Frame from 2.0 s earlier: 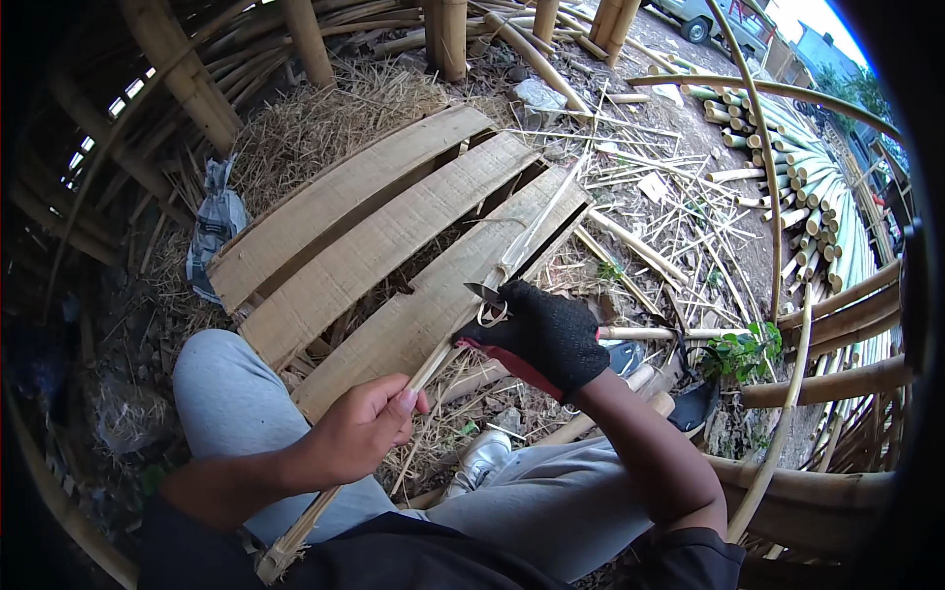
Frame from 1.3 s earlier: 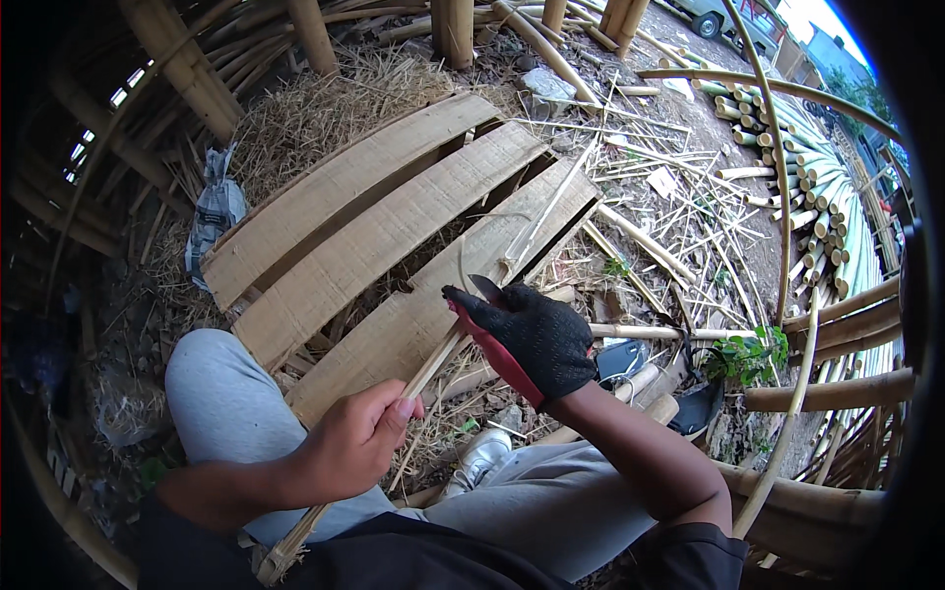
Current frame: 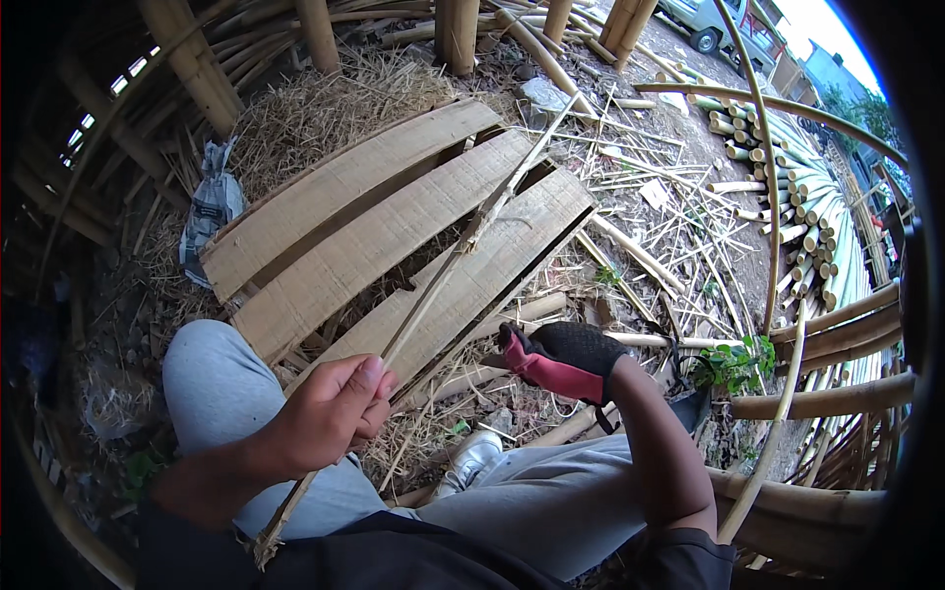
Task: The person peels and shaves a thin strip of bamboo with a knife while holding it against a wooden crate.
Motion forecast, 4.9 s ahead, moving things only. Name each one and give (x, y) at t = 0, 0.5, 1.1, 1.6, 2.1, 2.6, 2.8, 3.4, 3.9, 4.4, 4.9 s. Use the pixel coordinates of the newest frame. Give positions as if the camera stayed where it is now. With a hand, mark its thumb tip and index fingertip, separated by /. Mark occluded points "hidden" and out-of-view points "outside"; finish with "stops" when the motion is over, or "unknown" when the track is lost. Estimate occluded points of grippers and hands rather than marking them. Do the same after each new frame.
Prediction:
thin bamboo strip: (399, 339) (426, 384) (431, 400) (415, 374) (414, 381) (416, 403) (413, 398) (372, 401) (396, 405) (380, 413) (380, 404)
small knife: (505, 361) (566, 253) (455, 366) (508, 317) (448, 346) (511, 294) (502, 283) (609, 218) (444, 358) (484, 247) (458, 319)
left hand: (380, 352)/(380, 398) (405, 381)/(390, 431) (411, 381)/(455, 408) (404, 369)/(420, 404) (411, 371)/(412, 406) (417, 390)/(415, 420) (412, 391)/(412, 421) (367, 399)/(379, 437) (398, 413)/(387, 437) (380, 412)/(370, 439) (375, 413)/(370, 434)
right hand: (507, 367)/(531, 366) (563, 264)/(554, 241) (458, 368)/(460, 345) (511, 338)/(501, 315) (461, 356)/(466, 350) (515, 303)/(515, 305) (516, 283)/(520, 284) (624, 238)/(619, 229) (454, 364)/(463, 364) (511, 252)/(516, 260) (487, 333)/(482, 321)

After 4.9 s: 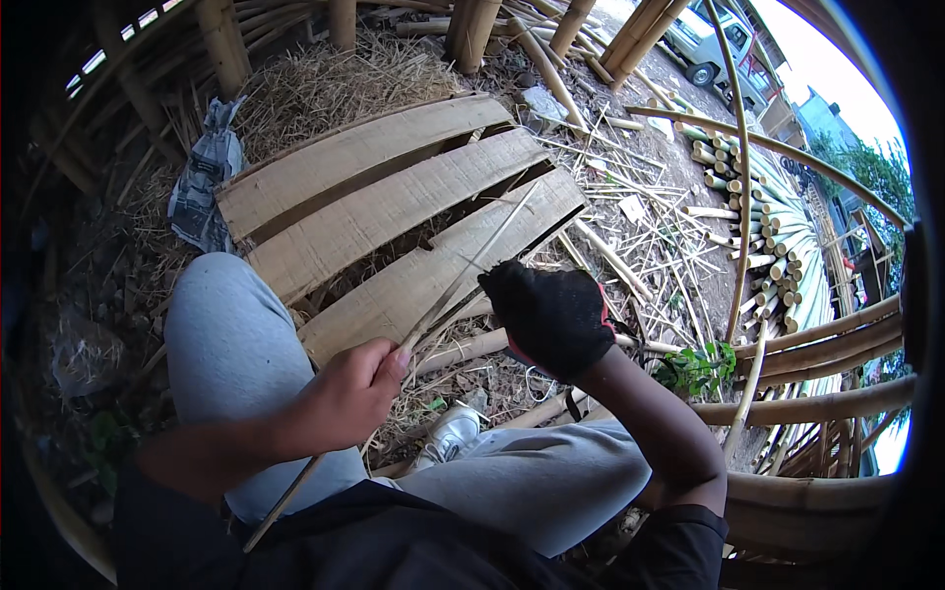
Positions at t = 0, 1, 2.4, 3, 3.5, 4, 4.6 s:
thin bamboo strip: (409, 344) (408, 328) (410, 364) (407, 363) stops
small knife: (486, 273) (651, 204) (540, 234) (524, 242) (500, 267) (524, 251) (495, 265)
left hand: (406, 350)/(394, 375) (408, 352)/(396, 371) (403, 364)/(404, 398) (400, 363)/(390, 390) (398, 370)/(387, 390) stops
right hand: (510, 288)/(507, 276) (651, 196)/(653, 198) (539, 229)/(543, 249) (523, 240)/(535, 262) (497, 268)/(512, 291) (517, 265)/(527, 283) (495, 282)/(509, 297)

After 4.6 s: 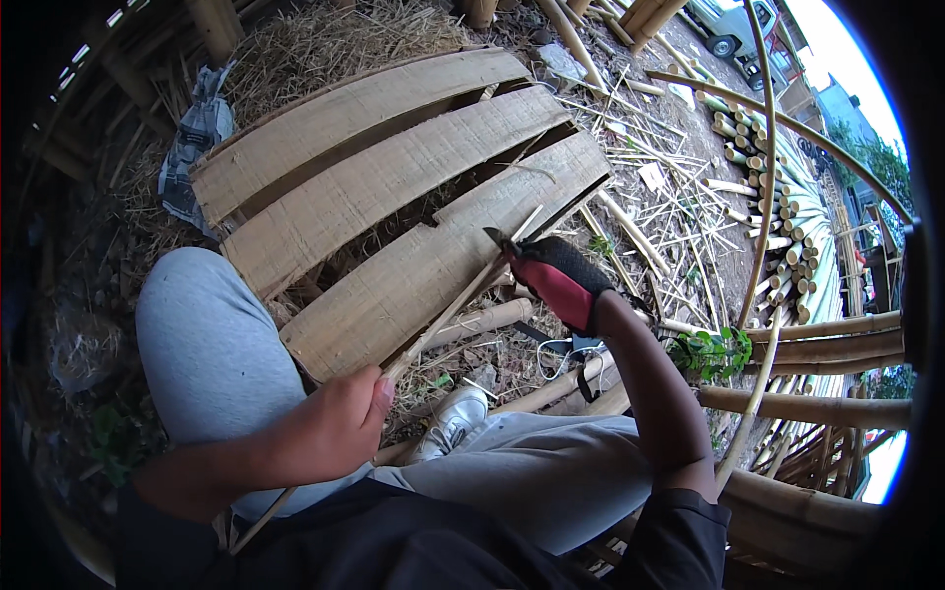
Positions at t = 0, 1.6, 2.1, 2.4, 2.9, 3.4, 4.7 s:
thin bamboo strip: (396, 370) (402, 380) (402, 377) (404, 390) (382, 345) (389, 356) (398, 355)
small knife: (505, 245) (489, 276) (461, 304) (477, 299) (499, 259) (461, 268) (436, 310)
left hand: (390, 379)/(379, 401) (398, 381)/(391, 412) (397, 385)/(386, 414) (403, 398)/(390, 423) (380, 355)/(365, 379) (389, 365)/(371, 386) (395, 371)/(381, 378)
right hand: (504, 266)/(520, 281) (499, 272)/(513, 304) (471, 306)/(488, 327) (476, 318)/(491, 332) (512, 294)/(505, 281) (456, 296)/(469, 314) (447, 366)/(405, 333)

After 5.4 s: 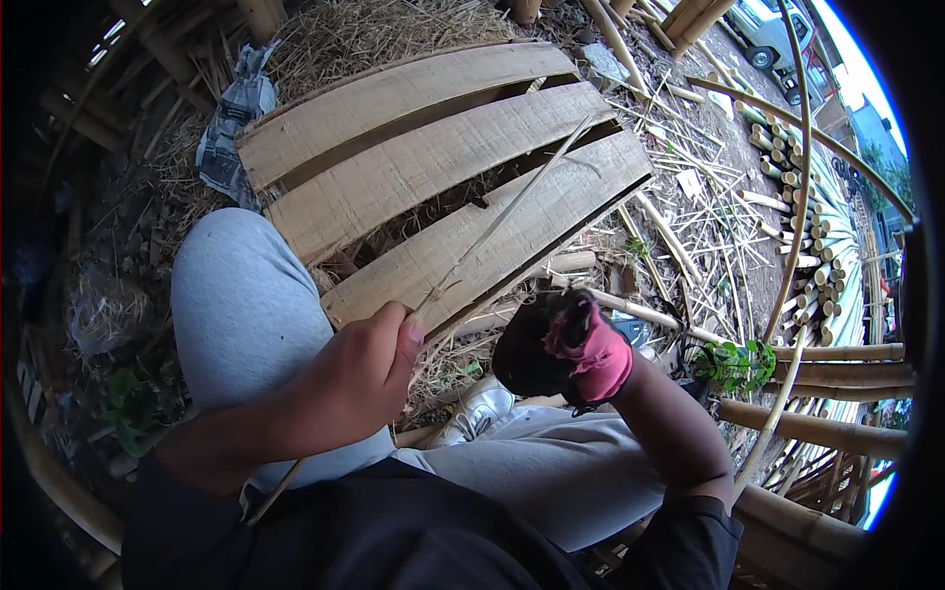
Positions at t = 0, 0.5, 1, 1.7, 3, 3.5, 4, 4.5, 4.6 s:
thin bamboo strip: (419, 308) (426, 300) (408, 266) (423, 287) (438, 328) (418, 313) (446, 330) (438, 320) (437, 314)
small knife: (511, 302) (529, 312) (486, 253) (569, 171) (500, 268) (644, 221) (535, 237) (486, 251) (483, 243)
left hand: (423, 323)/(405, 340) (424, 314)/(405, 337) (408, 286)/(404, 313) (411, 299)/(411, 337) (438, 338)/(414, 353) (416, 325)/(398, 341) (457, 344)/(440, 360) (433, 306)/(438, 350) (427, 300)/(435, 345)
right hand: (558, 337)/(518, 334) (544, 328)/(527, 302) (500, 268)/(450, 282) (589, 162)/(560, 181) (521, 275)/(531, 281) (656, 233)/(653, 228) (557, 274)/(551, 253) (514, 246)/(526, 257) (510, 235)/(524, 247)

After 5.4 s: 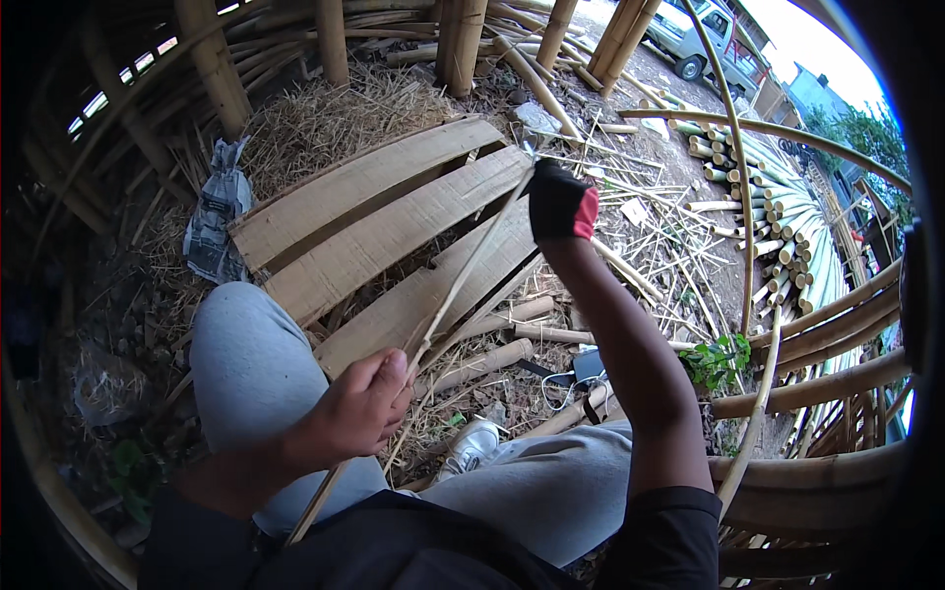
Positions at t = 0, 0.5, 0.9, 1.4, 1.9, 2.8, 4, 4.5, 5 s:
thin bamboo strip: (413, 358) (395, 333) (389, 337) (370, 317) (376, 319) (371, 326) (382, 334) (403, 84) outside
small knife: (533, 159) (487, 206) (440, 257) (455, 148) (443, 179) (419, 242) (528, 235) (520, 292) (517, 302)
left hand: (394, 338)/(405, 372) (383, 332)/(394, 366) (382, 326)/(394, 361) (357, 304)/(375, 340) (355, 315)/(375, 352) (376, 326)/(362, 355) (392, 345)/(393, 360) (451, 68)/(459, 55) outside
right hand: (537, 182)/(538, 187) (502, 266)/(497, 252) (464, 250)/(470, 253) (474, 157)/(474, 159) (591, 167)/(586, 159) (440, 240)/(454, 237) (548, 258)/(534, 247) (537, 302)/(533, 298) (533, 309)/(533, 306)

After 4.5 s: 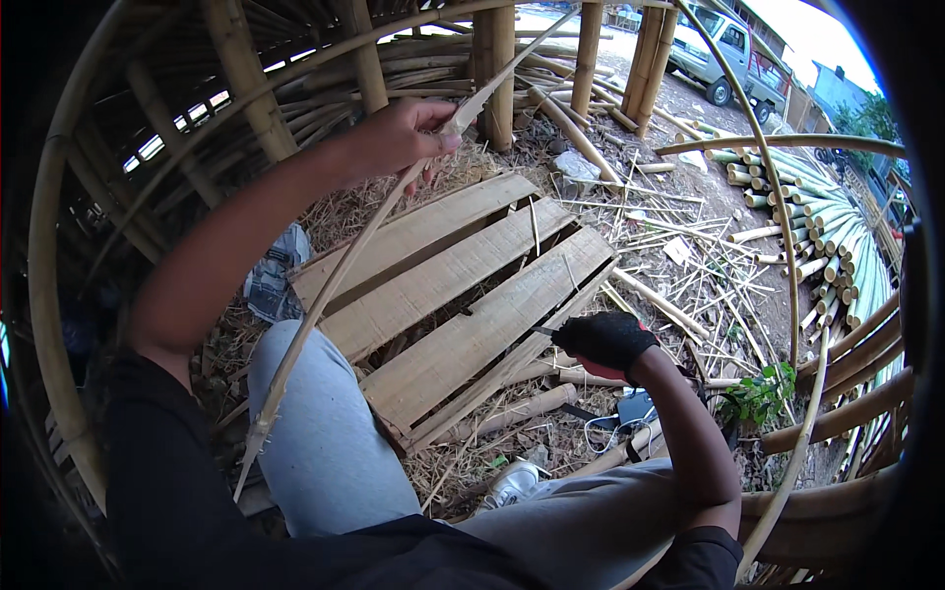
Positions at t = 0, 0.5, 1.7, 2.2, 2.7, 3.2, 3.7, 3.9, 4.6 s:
thin bamboo strip: (428, 152) (495, 6) hidden hidden hidden hidden hidden hidden hidden
small knife: (552, 333) (551, 343) hidden hidden (639, 315) (635, 320) (635, 317) (645, 314) (682, 316)
long split bamboo strip: (629, 311) (629, 311) (629, 311) (629, 311) (629, 311) (629, 311) (629, 304) (626, 292) (644, 292)
left hand: (464, 136)/(473, 122) (477, 31)/outside (517, 314)/(535, 282) (529, 339)/(550, 309) (528, 342)/(551, 313) (528, 340)/(544, 312) (530, 339)/(545, 311) (528, 339)/(545, 308) (525, 334)/(548, 302)
right hand: (568, 341)/(566, 339) (564, 349)/(566, 347) (643, 363)/(644, 359) (679, 317)/(685, 316) (646, 316)/(647, 318) (624, 317)/(632, 315) (641, 316)/(643, 318) (665, 312)/(665, 317) (736, 365)/(736, 369)

